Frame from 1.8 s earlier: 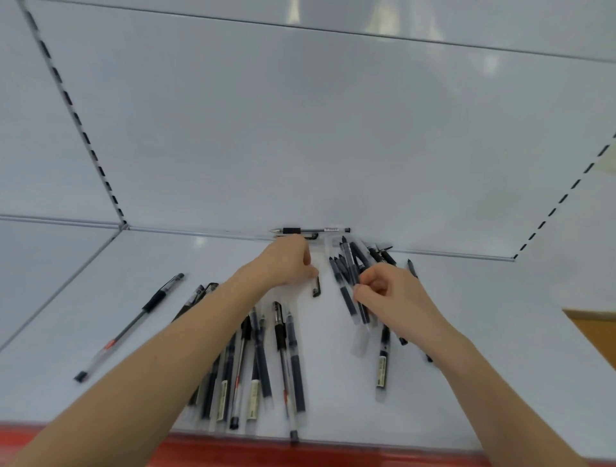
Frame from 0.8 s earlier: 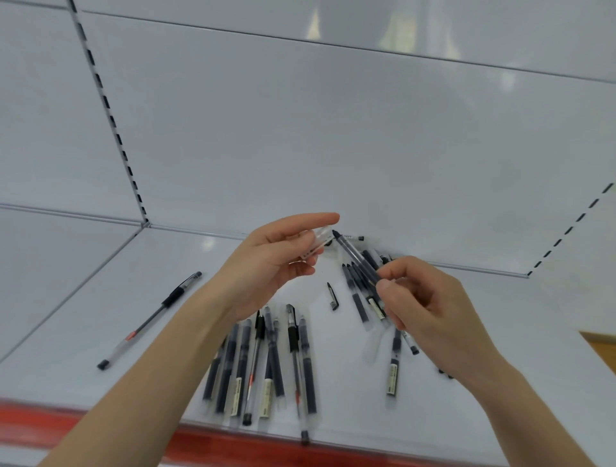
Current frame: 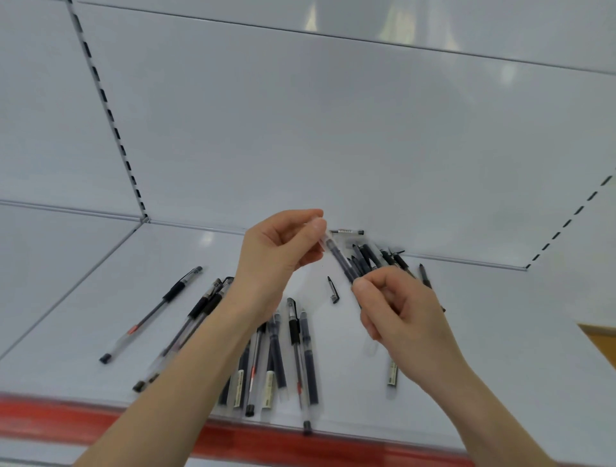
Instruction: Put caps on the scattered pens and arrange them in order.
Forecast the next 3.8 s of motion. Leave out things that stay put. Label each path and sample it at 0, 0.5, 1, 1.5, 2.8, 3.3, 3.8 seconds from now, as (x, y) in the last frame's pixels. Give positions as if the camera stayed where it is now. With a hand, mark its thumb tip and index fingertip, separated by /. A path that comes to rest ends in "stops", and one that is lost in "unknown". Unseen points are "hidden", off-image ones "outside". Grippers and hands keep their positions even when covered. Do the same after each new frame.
black rollerball pen with label: (354, 279) (308, 324) (290, 348) stops
frosted clear pen cap: (323, 235) (303, 270) (289, 304) stops
black rollerball pen with label: hidden hidden hidden (396, 271) (366, 247) (358, 268) (352, 266)
frosted clear pen cap: hidden hidden hidden hidden (318, 212) (303, 210) (321, 221)
left hand: (322, 223)/(328, 215) (304, 248)/(311, 252) (295, 268)/(287, 264) (326, 242)/(324, 240) (313, 210)/(334, 198) (312, 214)/(318, 198) (320, 211)/(324, 200)
right hand: (352, 280)/(356, 302) (364, 276)/(367, 293) (351, 286)/(364, 290) (389, 281)/(393, 282) (371, 259)/(366, 268) (354, 272)/(357, 285) (345, 267)/(346, 286)

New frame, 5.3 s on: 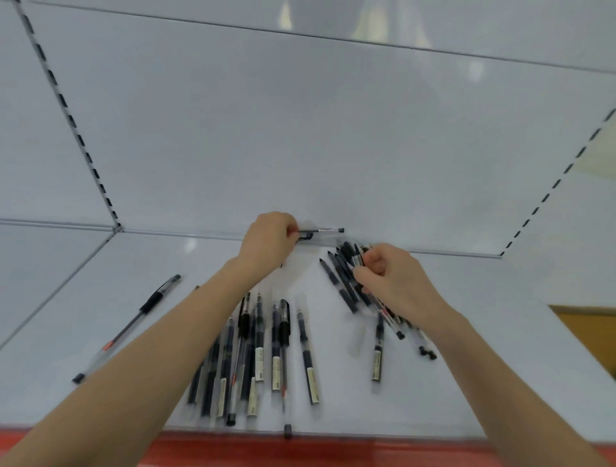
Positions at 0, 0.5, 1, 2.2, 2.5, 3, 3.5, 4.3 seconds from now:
clear gel pen with black grip: (310, 230) (317, 225) (309, 212) (294, 250) (282, 273) (224, 312) (198, 327) (203, 338)
clear pen cap with black clip: (359, 255) (379, 266) (377, 262) (340, 224) (327, 242) (266, 276) (238, 290) (238, 292)
clear pen cap with black clip: (304, 236) (304, 236) (304, 236) (304, 236) (304, 236) (304, 236) (286, 239) (440, 254)
left hand: (291, 227)/(292, 233) (316, 223)/(318, 231) (301, 216)/(299, 216) (308, 248)/(328, 223) (300, 266)/(323, 257) (245, 291)/(244, 296) (227, 300)/(218, 291) (386, 291)/(367, 296)
right hand: (353, 266)/(356, 264) (371, 271)/(376, 271) (369, 269)/(372, 266) (349, 215)/(340, 210) (334, 233)/(325, 231) (312, 236)/(308, 232) (290, 238)/(298, 235) (422, 257)/(422, 259)

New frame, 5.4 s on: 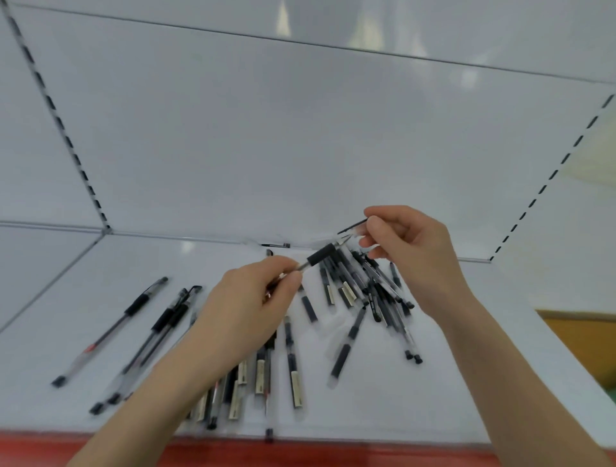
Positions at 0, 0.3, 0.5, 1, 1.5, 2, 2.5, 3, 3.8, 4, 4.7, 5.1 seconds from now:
clear gel pen with black grip: (296, 270) (289, 276) (282, 279) (229, 293) (178, 315) hidden hidden hidden hidden hidden hidden hidden
clear pen cap with black clip: (354, 228) (328, 247) (318, 250) (262, 258) (202, 280) hidden hidden hidden hidden hidden hidden hidden
black rollerball pen with label: (306, 302) (306, 302) (306, 302) (306, 302) (307, 279) (336, 292) (338, 285) (301, 265) (306, 258) (304, 266) (301, 276) (304, 279)
frosted clear pen cap: hidden hidden hidden hidden hidden (254, 241) (266, 231) (264, 220) (266, 233) (268, 230) (278, 237) (285, 239)
left hand: (300, 269)/(308, 283) (289, 274)/(294, 290) (282, 279)/(289, 291) (229, 288)/(233, 299) (188, 300)/(183, 299) (247, 244)/(256, 231) (270, 231)/(274, 230) (253, 199)/(266, 199) (263, 213)/(277, 215) (265, 214)/(275, 216) (272, 216)/(284, 209) (279, 218)/(290, 208)
right hand: (369, 218)/(362, 211) (340, 238)/(332, 231) (333, 238)/(323, 230) (306, 248)/(303, 246) (310, 273)/(314, 274) (331, 282)/(332, 278) (334, 278)/(333, 274) (304, 269)/(301, 272) (310, 261)/(303, 261) (308, 269)/(302, 274) (297, 270)/(295, 287) (299, 268)/(293, 284)

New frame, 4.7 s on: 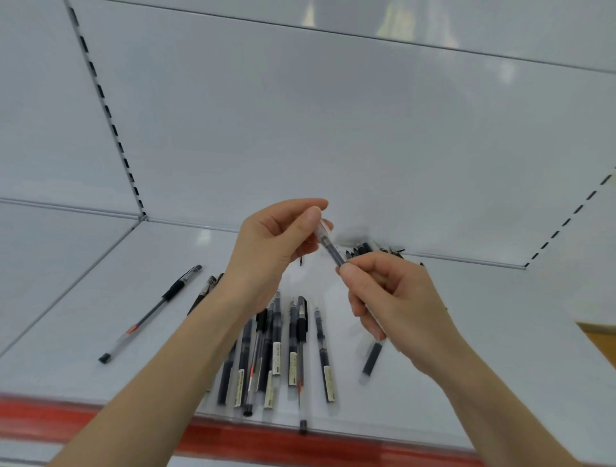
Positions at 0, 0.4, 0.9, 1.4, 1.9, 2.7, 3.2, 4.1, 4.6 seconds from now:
black rollerball pen with label: (348, 272) (350, 276) (265, 354) (262, 354) hidden hidden hidden hidden hidden
black rollerball pen with label: (373, 354) (373, 354) (373, 354) (364, 344) (392, 355) (413, 324) (406, 318) (296, 353) (291, 356)
frosted clear pen cap: hidden hidden (349, 324) (349, 324) (348, 299) (344, 245) (363, 249) hidden hidden
frosted clear pen cap: hidden hidden hidden hidden (367, 348) (367, 348) (367, 348) (387, 316) (394, 304)
left hand: (318, 211)/(329, 205) (323, 214)/(334, 204) (295, 272)/(287, 266) (287, 280)/(277, 266) (356, 306)/(344, 292) (343, 237)/(345, 222) (360, 245)/(360, 234) (305, 274)/(308, 265) (338, 255)/(330, 262)
right hand: (340, 266)/(339, 283) (342, 264)/(336, 280) (369, 302)/(391, 317) (356, 328)/(369, 320) (376, 333)/(382, 325) (383, 295)/(375, 287) (378, 288)/(375, 305) (349, 329)/(392, 361) (396, 291)/(392, 299)

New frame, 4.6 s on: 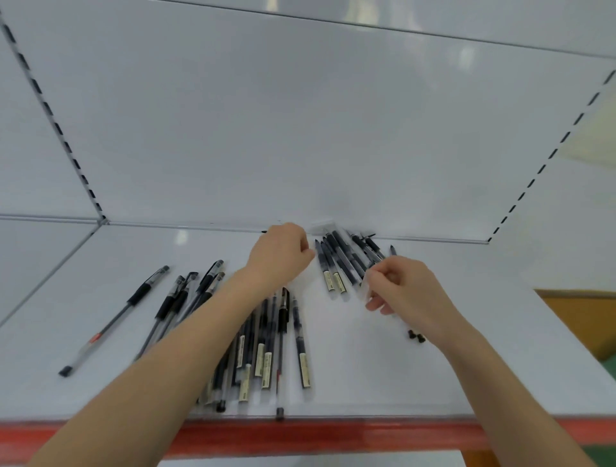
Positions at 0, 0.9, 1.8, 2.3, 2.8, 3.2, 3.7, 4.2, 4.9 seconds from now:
black rollerball pen with label: (324, 267) (330, 230) (306, 255) (297, 249) (304, 260) (304, 270) (250, 311) (258, 313) (255, 324)
frosted clear pen cap: (367, 286) (376, 233) (358, 202) (363, 213) (350, 235) (338, 246) (271, 282) (278, 287) (277, 288)
clear gel pen with black grip: hidden hidden hidden hidden hidden hidden hidden (357, 250) (373, 270)
left hand: (311, 243)/(304, 251) (324, 214)/(319, 217) (316, 255)/(318, 255) (306, 251)/(310, 246) (318, 261)/(321, 254) (315, 266)/(315, 271) (267, 277)/(258, 281) (274, 276)/(258, 277) (271, 238)/(269, 231)
right hand: (368, 273)/(364, 282) (374, 229)/(374, 229) (361, 193)/(359, 183) (362, 199)/(365, 212) (344, 207)/(346, 228) (334, 216)/(330, 242) (344, 260)/(351, 264) (357, 255)/(361, 263) (366, 261)/(368, 270)

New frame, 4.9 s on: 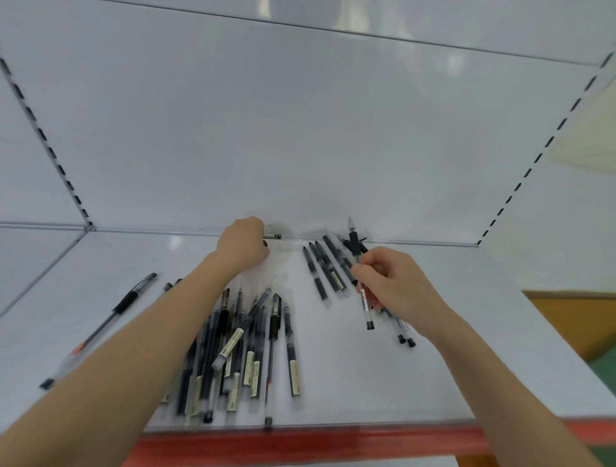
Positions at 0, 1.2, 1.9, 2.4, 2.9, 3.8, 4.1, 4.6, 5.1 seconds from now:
clear gel pen with black grip: (361, 274) (325, 296) (281, 345) (326, 340) stops
clear pen cap with black clip: (265, 245) (292, 222) (262, 289) (315, 291) stops
black rollerball pen with label: hidden hidden hidden hidden (361, 269) (338, 243) (338, 256) (333, 270) (326, 277)
frosted clear pen cap: hidden hidden hidden hidden hidden (286, 206) (288, 204) (281, 216) (299, 229)
left hand: (260, 244)/(258, 237) (303, 210)/(294, 208) (275, 268)/(270, 272) (266, 254)/(267, 252) (287, 247)/(290, 241) (281, 203)/(298, 187) (280, 197)/(284, 193) (284, 203)/(284, 188) (294, 208)/(291, 209)
right hand: (354, 266)/(356, 275) (313, 265)/(307, 274) (319, 275)/(328, 284) (329, 279)/(342, 289) (359, 278)/(361, 282) (344, 258)/(339, 266) (344, 268)/(338, 272) (342, 278)/(332, 287) (324, 280)/(322, 298)

